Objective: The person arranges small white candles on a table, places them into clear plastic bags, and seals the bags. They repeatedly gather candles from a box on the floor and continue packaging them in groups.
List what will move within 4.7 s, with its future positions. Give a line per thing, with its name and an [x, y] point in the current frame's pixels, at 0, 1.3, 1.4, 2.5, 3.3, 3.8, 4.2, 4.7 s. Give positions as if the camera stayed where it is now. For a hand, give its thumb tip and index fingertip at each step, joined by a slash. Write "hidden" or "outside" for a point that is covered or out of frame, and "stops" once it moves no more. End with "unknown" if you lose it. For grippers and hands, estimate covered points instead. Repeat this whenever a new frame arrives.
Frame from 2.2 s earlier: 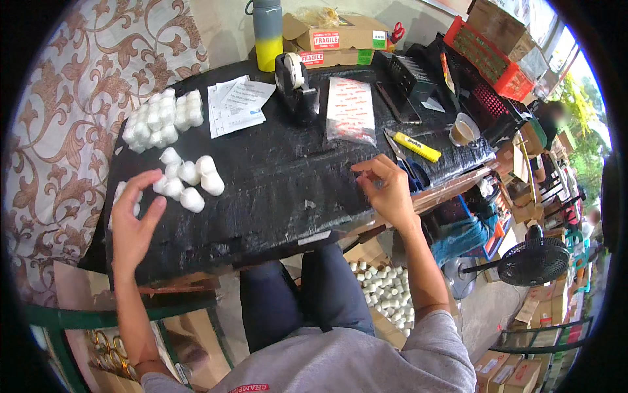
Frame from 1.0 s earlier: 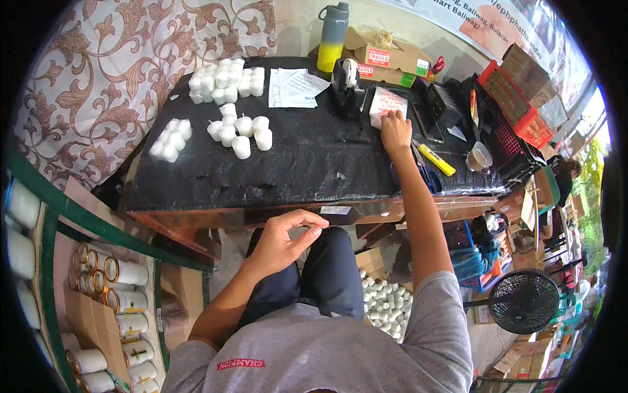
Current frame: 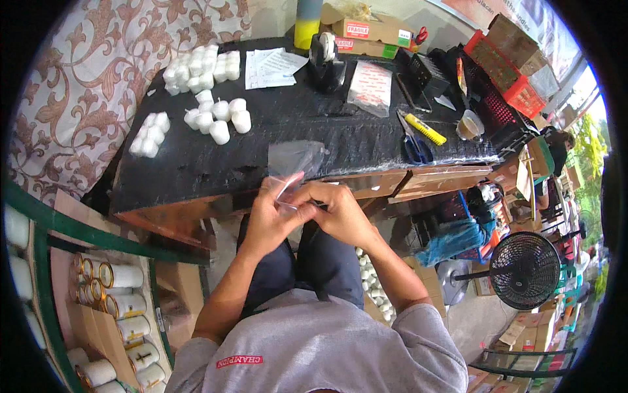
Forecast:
clear plastic bag: [293, 172] [272, 130] [273, 132] [304, 117] [304, 118] [306, 114] [305, 115] [297, 126]
small white candle: [241, 122] [241, 122] [241, 122] [244, 123] [239, 132] [242, 130] [240, 130] [306, 119]
small white candle: [220, 133] [220, 133] [220, 133] [220, 133] [220, 133] [220, 133] [220, 133] [294, 94]
left hand: [312, 209]/[302, 178] [295, 137]/[298, 117] [296, 138]/[301, 120] [314, 159]/[312, 148] [315, 159]/[312, 150] [319, 166]/[314, 150] [321, 164]/[314, 145] [306, 155]/[304, 145]
right hand: [303, 207]/[296, 202] [317, 144]/[305, 126] [318, 143]/[305, 124] [254, 122]/[250, 102] [261, 116]/[254, 90] [242, 138]/[243, 115] [235, 140]/[231, 114] [296, 108]/[300, 89]

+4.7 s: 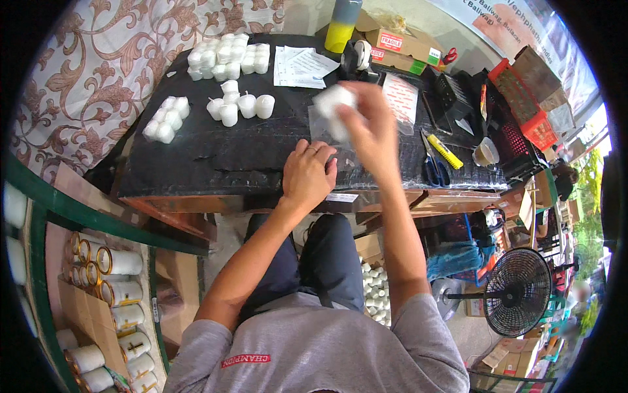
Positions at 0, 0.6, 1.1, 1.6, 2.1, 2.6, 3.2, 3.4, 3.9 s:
clear plastic bag: [329, 133] [332, 130] [337, 130] [333, 127] [334, 123] stops
small white candle: [339, 128] [353, 187] [358, 161] [356, 150] [349, 142] [346, 133] [342, 123] stops
small white candle: [334, 101] [337, 147] [341, 155] [338, 140] [333, 132] [332, 129] [326, 123] [328, 116] [327, 114]
left hand: [330, 162]/[331, 152] [336, 169]/[339, 138] [336, 151]/[350, 142] [331, 159]/[356, 142] [324, 152]/[352, 134] [329, 142]/[332, 112] [321, 143]/[319, 104] [323, 146]/[320, 106] [328, 152]/[330, 116]
right hand: [333, 116]/[339, 96] [355, 165]/[365, 165] [348, 173]/[364, 158] [351, 162]/[363, 142] [349, 149]/[358, 135] [350, 145]/[354, 130] [340, 129]/[356, 115] [333, 129]/[349, 114] [343, 131]/[344, 113]

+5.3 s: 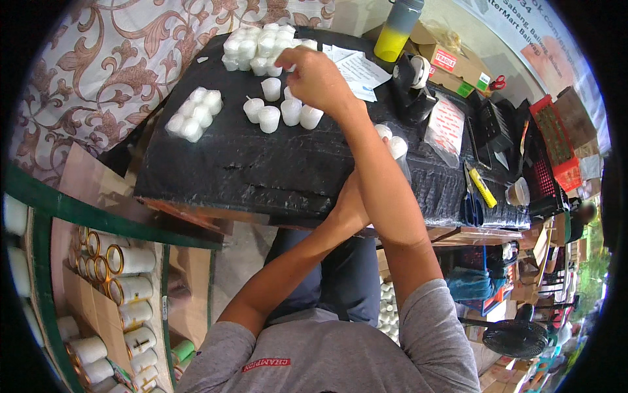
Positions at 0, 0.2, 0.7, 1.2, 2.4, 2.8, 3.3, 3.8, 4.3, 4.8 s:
clear plastic bag: [396, 157] [398, 160] [400, 162] [404, 167] [404, 166] [406, 168] [395, 170] [395, 172] [395, 165] [398, 168]
small white candle: [311, 116] [311, 116] [308, 121] [306, 126] [297, 136] [300, 134] [430, 223] [422, 212] [413, 202] [405, 192]
small white candle: [291, 111] [291, 111] [291, 113] [291, 115] [278, 131] [281, 131] [416, 200] [395, 184] [393, 167] [397, 167]
left hand: [400, 183]/[386, 137] [400, 184]/[385, 136] [399, 187]/[388, 139] [399, 189]/[392, 143] [398, 189]/[399, 147] [399, 188]/[401, 147] [389, 183]/[392, 167] [388, 175]/[392, 169] [384, 177]/[389, 168] [389, 178]/[396, 166]
right hand: [291, 79]/[279, 70] [300, 92]/[281, 80] [286, 134]/[277, 100] [296, 128]/[284, 104] [295, 156]/[290, 115] [290, 154]/[293, 116] [403, 208]/[420, 190] [388, 196]/[411, 195] [396, 187]/[403, 196] [392, 199]/[415, 184]

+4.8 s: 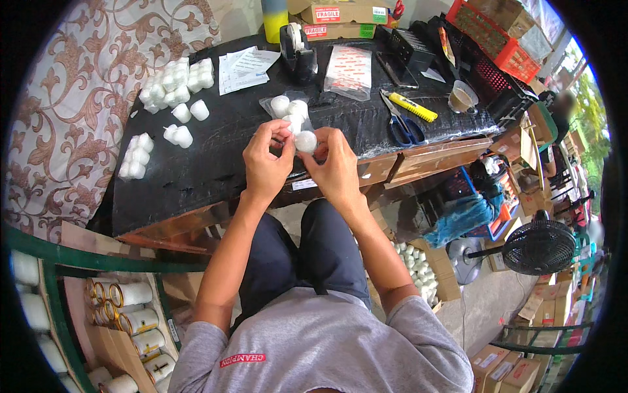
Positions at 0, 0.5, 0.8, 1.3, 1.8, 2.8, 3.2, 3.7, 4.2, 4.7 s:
clear plastic bag: [292, 124] [292, 120] [288, 120] [282, 116] [278, 113] [286, 103] [281, 93] [288, 113] [282, 119] [281, 115]
small white candle: [298, 109] [298, 109] [293, 106] [288, 98] stops
small white candle: [281, 105] [281, 105] [275, 105] [270, 102] [269, 100] hidden hidden [268, 98] stops
small white candle: [305, 141] [308, 126] [301, 121] [294, 110] stops
small white candle: [291, 124] [289, 123] [282, 122] [276, 116] [276, 115] hidden hidden [271, 110] stops
small white candle: [184, 137] [184, 137] [184, 137] [184, 137] [184, 137] [184, 137] [184, 137] [184, 137] [296, 100] [281, 128]
small white candle: [182, 113] [182, 113] [182, 113] [182, 113] [182, 113] [179, 115] [190, 108] [205, 131] [310, 128] [298, 155]
left hand: [291, 137]/[286, 123] [289, 144]/[279, 119] [277, 135]/[270, 107] [274, 139]/[265, 111] [273, 138]/[266, 108] [302, 137]/[286, 117] [308, 140]/[289, 117] [316, 146]/[272, 110] [286, 143]/[276, 128] [275, 131]/[272, 122]
right hand: [305, 154]/[316, 131] [314, 136]/[317, 118] [310, 128]/[309, 112] [302, 121]/[308, 107] [292, 121]/[299, 100] [189, 104]/[169, 105] [195, 114]/[181, 106] [196, 143]/[190, 119] [277, 112]/[300, 86] [285, 161]/[288, 134]

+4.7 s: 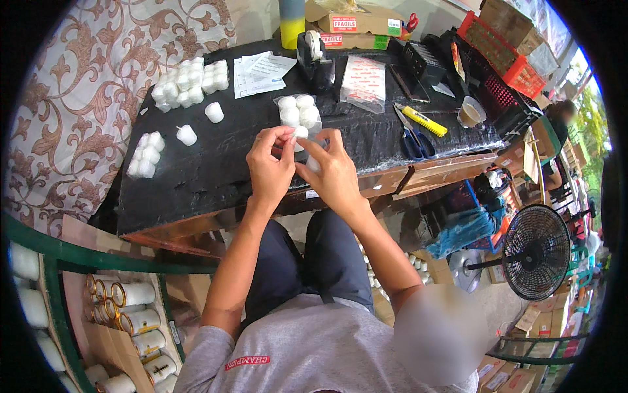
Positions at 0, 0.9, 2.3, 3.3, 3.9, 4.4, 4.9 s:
clear plastic bag: [300, 123] [301, 120] [301, 127] [300, 137] [300, 137] [300, 137] [305, 140]
small white candle: [289, 117] [290, 115] [290, 124] [288, 127] stops
small white candle: [314, 163] [315, 129] [314, 137] [311, 142] stops
strip of clear tape: hidden hidden hidden [340, 91] [346, 99] [276, 181] [296, 173]
left hand: [292, 139]/[291, 129] [294, 140]/[278, 123] [293, 150]/[304, 127] [326, 70]/[332, 73] [329, 73]/[331, 71] [253, 160]/[259, 158] [270, 140]/[295, 122]
right hand: [301, 169]/[306, 142] [318, 138]/[327, 126] [315, 151]/[309, 132] [345, 107]/[355, 96] [351, 112]/[356, 98] [297, 209]/[295, 201] [316, 201]/[315, 189]

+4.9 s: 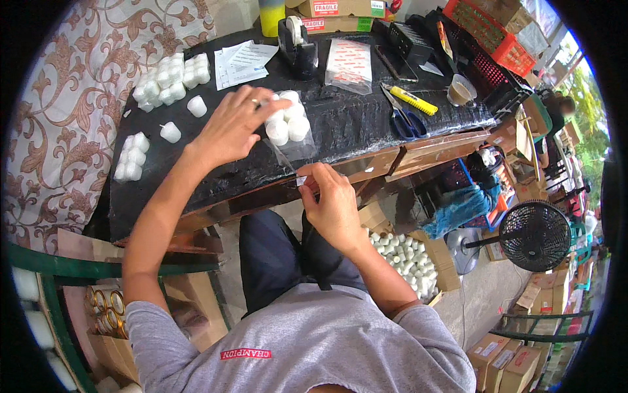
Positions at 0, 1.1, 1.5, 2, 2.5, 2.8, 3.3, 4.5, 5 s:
clear plastic bag: [290, 126] [293, 141] [284, 129] [278, 135] [283, 149] stops
small white candle: [289, 99] [286, 103] [285, 104] [286, 113] [286, 125] [287, 125] [288, 125] [290, 124] [286, 128]
small white candle: hidden hidden [265, 108] [264, 114] [265, 130] [266, 130] [268, 130] [269, 129] [266, 135]
small white candle: [294, 112] [291, 115] [290, 116] [288, 126] [293, 140] stops
small white candle: [274, 117] hidden hidden [266, 126] [272, 147] [272, 146] [273, 144] [275, 145] [276, 150]
small white candle: [278, 133] [283, 142] [282, 149] [281, 158] [279, 167] [278, 165] [278, 163] [280, 166] [287, 169]
small white candle: [298, 129] [300, 135] [294, 135] [290, 147] [298, 158] [298, 160] [301, 159] [303, 161] [306, 162]
strip of clear tape: [284, 160] [315, 166] [314, 146] [300, 118] hidden hidden hidden hidden hidden
strip of clear tape: hidden hidden hidden hidden hidden hidden hidden [322, 59] [304, 180]
left hand: [255, 129]/[280, 108] [270, 143]/[302, 139] [262, 152]/[275, 151] [258, 163]/[275, 159] [278, 191]/[288, 152] [282, 178]/[286, 155] [279, 181]/[274, 185] [289, 179]/[277, 159] [292, 182]/[296, 161]
right hand: [307, 188]/[304, 175] [333, 176]/[329, 160] [334, 161]/[329, 147] [310, 127]/[310, 116] [301, 180]/[301, 177] [298, 172]/[303, 166] [307, 181]/[299, 180] [325, 58]/[328, 56] [307, 187]/[306, 193]

